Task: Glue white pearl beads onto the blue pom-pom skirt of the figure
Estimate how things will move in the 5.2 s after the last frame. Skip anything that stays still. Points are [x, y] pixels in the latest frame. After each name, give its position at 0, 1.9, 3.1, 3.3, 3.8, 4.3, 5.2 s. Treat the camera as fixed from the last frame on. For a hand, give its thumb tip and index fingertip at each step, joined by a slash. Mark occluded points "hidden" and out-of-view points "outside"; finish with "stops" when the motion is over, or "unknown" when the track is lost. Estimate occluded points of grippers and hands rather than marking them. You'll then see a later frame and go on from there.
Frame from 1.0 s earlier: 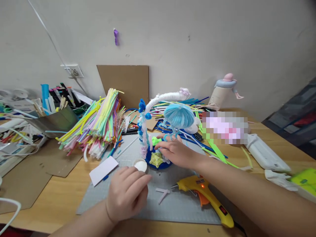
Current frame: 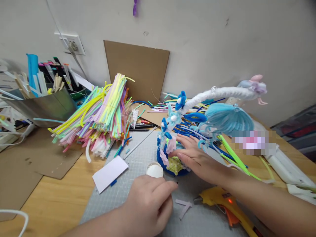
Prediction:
yellow hot glue gun: [229, 204] [229, 204] [227, 199] [229, 200] [259, 190] [211, 175] [207, 174]
left hand: [168, 194]/[179, 191] [152, 173]/[160, 156] [154, 172]/[162, 166] [155, 170]/[162, 165] [166, 168]/[170, 161] [168, 168]/[172, 158] [169, 169]/[173, 158]

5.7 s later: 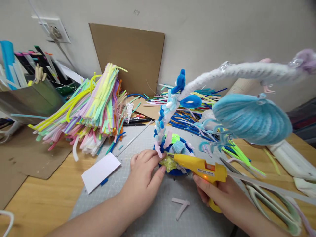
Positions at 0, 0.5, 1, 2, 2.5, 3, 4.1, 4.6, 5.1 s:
yellow hot glue gun: [206, 171] [207, 172] [207, 171] [207, 172] [207, 172] [210, 172] [215, 171] [218, 182] [219, 185]
right hand: [192, 174]/[200, 189] [192, 174]/[203, 195] [193, 175]/[206, 199] [192, 174]/[207, 201] [192, 174]/[201, 192] [194, 173]/[200, 186] [198, 173]/[195, 181] [203, 188]/[202, 193] unknown

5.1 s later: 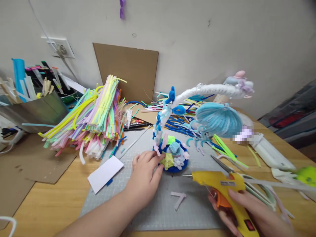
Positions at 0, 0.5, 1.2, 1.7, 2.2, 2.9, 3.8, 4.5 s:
yellow hot glue gun: [209, 176] [210, 179] [234, 219] stops

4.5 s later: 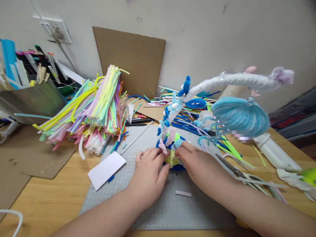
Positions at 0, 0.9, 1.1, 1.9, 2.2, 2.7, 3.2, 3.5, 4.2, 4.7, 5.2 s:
yellow hot glue gun: [243, 222] [243, 222] [243, 222] [243, 222] [243, 222] [243, 222] [243, 222] [243, 222] [230, 192] [223, 194] [229, 200]
small round dish of white pearl beads: hidden hidden hidden [154, 165] [146, 159] stops
short lilac pipe-cleaner piece: hidden [196, 191] [201, 178] [175, 184] [173, 181] hidden hidden hidden hidden hidden hidden
short lilac pipe-cleaner piece: [184, 194] [184, 194] [184, 194] [184, 194] [184, 194] [177, 201] hidden hidden hidden hidden hidden
left hand: [168, 165]/[172, 156] [167, 163]/[171, 153] [167, 164]/[171, 153] [154, 175]/[153, 155] [147, 165]/[145, 153] [162, 193]/[165, 188] [160, 202]/[164, 206] [157, 203]/[161, 209] [170, 198]/[169, 198] [172, 191]/[163, 173] [172, 186]/[160, 167]
right hand: [183, 156]/[178, 160] [211, 198]/[199, 196] [215, 184]/[206, 184] [191, 185]/[182, 189] [186, 179]/[175, 180] [184, 198]/[183, 206] [218, 148]/[215, 148] [229, 164]/[229, 167] [234, 209]/[230, 202] [236, 211]/[228, 205] [228, 153]/[214, 149]

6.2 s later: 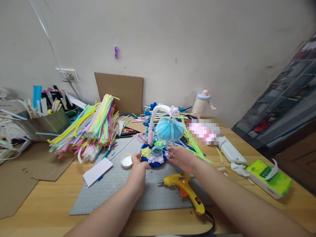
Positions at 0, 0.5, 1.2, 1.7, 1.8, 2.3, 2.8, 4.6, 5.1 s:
yellow hot glue gun: [184, 184] [184, 184] [183, 184] [191, 167] [192, 163] [172, 150] [171, 158] [183, 205] [178, 206]
left hand: [148, 166]/[142, 154] [143, 150]/[143, 147] [120, 162]/[112, 148] [134, 173]/[129, 157] [141, 175]/[137, 159] [153, 173]/[144, 157] unknown
right hand: [163, 148]/[161, 146] [164, 141]/[160, 144] [187, 190]/[188, 188] unknown

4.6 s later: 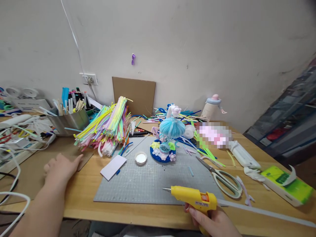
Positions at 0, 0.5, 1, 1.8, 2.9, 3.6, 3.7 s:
yellow hot glue gun: [198, 199] [194, 201] [194, 196] [190, 194] hidden [206, 204] [196, 199]
small brown cardboard piece: [83, 160] hidden hidden [149, 192] [151, 208] [150, 189] [151, 189]
right hand: [188, 205]/[186, 207] [184, 207]/[183, 213] [186, 202]/[183, 199] [186, 187]/[181, 201] unknown

